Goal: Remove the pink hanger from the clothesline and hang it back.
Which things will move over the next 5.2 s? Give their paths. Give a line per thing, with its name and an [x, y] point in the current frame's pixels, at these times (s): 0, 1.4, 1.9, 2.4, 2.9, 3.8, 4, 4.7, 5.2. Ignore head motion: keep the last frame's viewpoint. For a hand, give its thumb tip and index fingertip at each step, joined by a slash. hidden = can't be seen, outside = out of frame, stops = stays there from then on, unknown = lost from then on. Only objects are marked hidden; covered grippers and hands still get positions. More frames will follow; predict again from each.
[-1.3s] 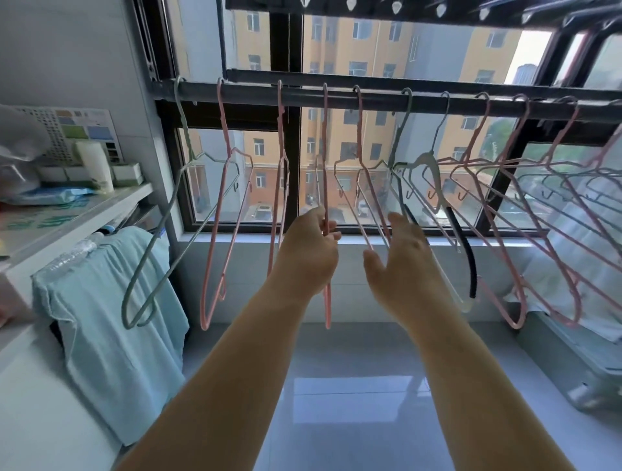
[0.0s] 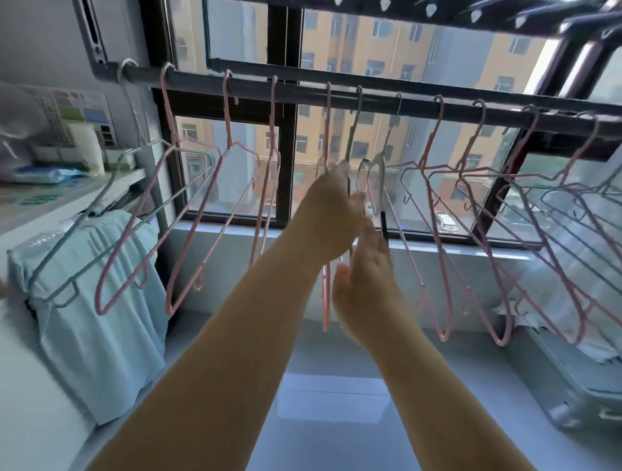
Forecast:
green wire hanger: [350, 199] [369, 213] [363, 214] [371, 222] stops
white hanger with black grips: [381, 209] [390, 219] [391, 219] [414, 223] stops
pink wire hanger: [428, 221] [428, 221] [428, 221] [428, 221] [428, 221] [459, 223] [463, 225] [454, 229] [445, 229]
pink wire hanger: [471, 225] [471, 225] [471, 225] [471, 225] [471, 225] [471, 225] [492, 227] [481, 229] [480, 230]
left hand: [361, 189]/[352, 164] [378, 233]/[385, 204] [366, 234]/[381, 207] [409, 210]/[395, 163] [423, 219]/[402, 174] [475, 246]/[469, 218] [482, 248]/[478, 227] [475, 247]/[460, 219] [456, 243]/[443, 210]
right hand: [337, 268]/[358, 207] [393, 252]/[407, 224] [391, 236]/[383, 228] [417, 234]/[407, 220] [410, 234]/[399, 234] [478, 303]/[463, 257] [511, 283]/[499, 246] [510, 250]/[489, 235] [493, 260]/[482, 253]

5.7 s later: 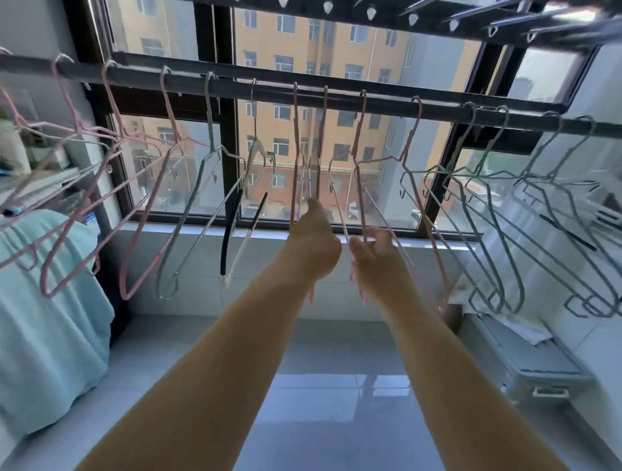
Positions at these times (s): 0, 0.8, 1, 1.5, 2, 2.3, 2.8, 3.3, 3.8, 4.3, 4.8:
pink wire hanger: [316, 202] [343, 209] [341, 209] [334, 210] stops
pink wire hanger: [358, 209] [381, 216] [388, 216] [373, 212] stops
pink wire hanger: [416, 212] [416, 212] [416, 212] [413, 207] [422, 216] [429, 221] [430, 215] stops
green wire hanger: [468, 221] [468, 221] [468, 221] [468, 221] [468, 221] [468, 221] [468, 221] [482, 222] [478, 229] [468, 224] [466, 226]
green wire hanger: [494, 221] [494, 221] [494, 221] [494, 221] [494, 221] [494, 221] [494, 221] [494, 221] [496, 229] [510, 225] [518, 226]
left hand: [326, 230]/[316, 196] [347, 234]/[352, 207] [344, 234]/[344, 199] [451, 227]/[434, 199] [437, 230]/[442, 227] [465, 233]/[443, 199] [512, 224]/[500, 196] [512, 225]/[498, 217] [506, 230]/[487, 212] [497, 226]/[483, 211] [491, 226]/[477, 211]
right hand: [353, 235]/[359, 231] [389, 226]/[379, 216] [399, 243]/[396, 218] [436, 270]/[434, 279] [437, 248]/[419, 251] [453, 250]/[438, 251] [498, 262]/[510, 223] [536, 250]/[520, 225] [524, 241]/[504, 240] [529, 245]/[506, 231] [534, 244]/[511, 240]

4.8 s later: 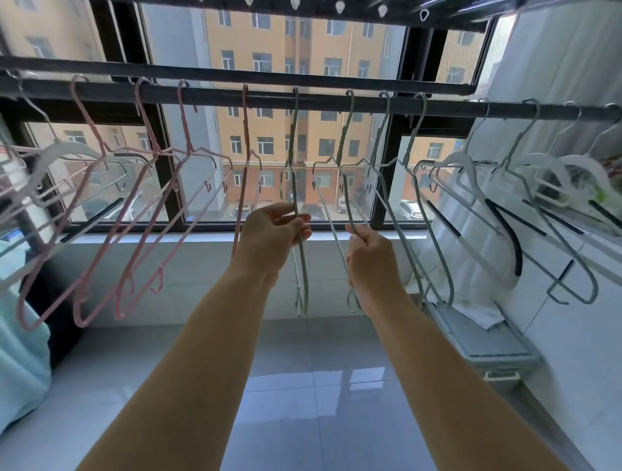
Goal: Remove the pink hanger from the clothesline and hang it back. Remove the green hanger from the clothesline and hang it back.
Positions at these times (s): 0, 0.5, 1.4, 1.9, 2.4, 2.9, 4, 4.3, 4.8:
green wire hanger: [391, 216] [391, 216] [391, 216] [396, 228] [401, 225] [392, 225] [391, 218] stops
green wire hanger: [423, 216] [423, 216] [423, 216] [423, 216] [423, 216] [423, 223] [438, 224] [422, 213] [422, 213]
white hanger with black grips: [478, 212] [478, 212] [478, 212] [478, 212] [478, 212] [478, 212] [478, 212] [478, 212] [506, 223]
left hand: [301, 221]/[298, 205] [302, 221]/[300, 206] [314, 207]/[293, 177] [405, 246]/[406, 235] [419, 252]/[402, 226] [416, 246]/[391, 221] [432, 244]/[399, 218] [507, 207]/[484, 179] [514, 217]/[515, 216]
right hand: [356, 237]/[339, 234] [353, 233]/[335, 230] [385, 245]/[385, 207] [410, 283]/[397, 259] [419, 285]/[414, 255] [434, 239]/[435, 229] [458, 235]/[444, 236] [510, 237]/[526, 218] [519, 260]/[501, 237]

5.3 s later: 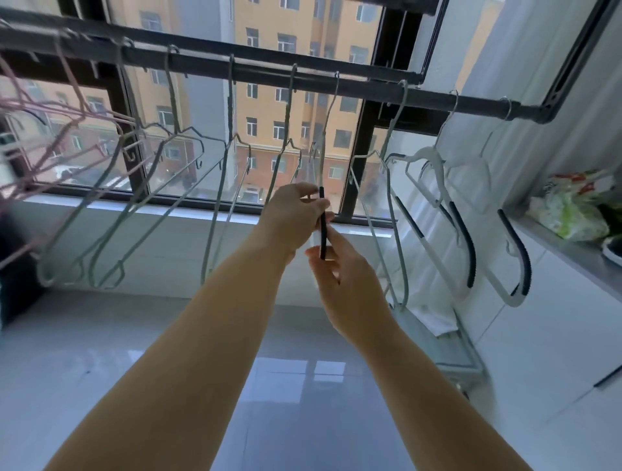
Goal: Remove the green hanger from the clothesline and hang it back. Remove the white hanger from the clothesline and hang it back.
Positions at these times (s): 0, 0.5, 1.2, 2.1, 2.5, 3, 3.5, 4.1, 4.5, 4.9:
white hanger with black grips: [322, 204] [338, 195] stops
green wire hanger: [387, 218] [385, 205] stops
white hanger with black grips: [439, 214] [439, 214] [439, 214] [442, 210] [436, 209] [429, 204] [429, 204] [429, 204] [431, 203] [438, 207]
left hand: [327, 201]/[321, 188] [407, 203]/[394, 197] [390, 220]/[390, 212] [460, 217]/[432, 202] [453, 217]/[452, 220] [521, 207]/[493, 189] [505, 229]/[505, 237] [517, 231]/[514, 241] [473, 206]/[448, 180] [467, 222]/[459, 216]
right hand: [310, 251]/[313, 222] [391, 255]/[396, 233] [398, 253]/[387, 218] [453, 252]/[440, 238] [447, 253]/[435, 227] [517, 245]/[518, 230] [526, 251]/[499, 229] [533, 254]/[505, 235] [464, 248]/[468, 217] [470, 254]/[470, 219]

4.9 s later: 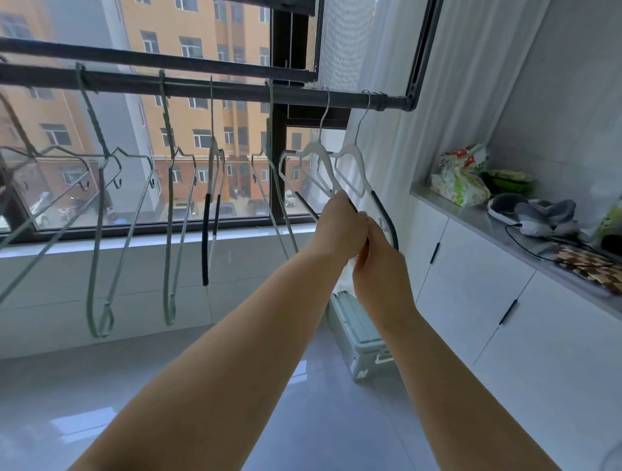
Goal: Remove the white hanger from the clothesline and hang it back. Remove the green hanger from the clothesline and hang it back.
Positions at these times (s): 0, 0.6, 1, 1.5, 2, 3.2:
white hanger with black grips: [211, 206] [211, 206] [211, 206] [211, 206] [214, 201] [231, 217]
left hand: [358, 210]/[353, 205] [283, 206]/[271, 196] [299, 216]/[298, 198] [303, 211]/[293, 197] [231, 190]/[214, 160] [237, 213]/[228, 188]
right hand: [364, 239]/[360, 206] [273, 269]/[276, 255] [295, 258]/[290, 241] [295, 262]/[296, 237] [217, 267]/[236, 222] [237, 267]/[246, 228]

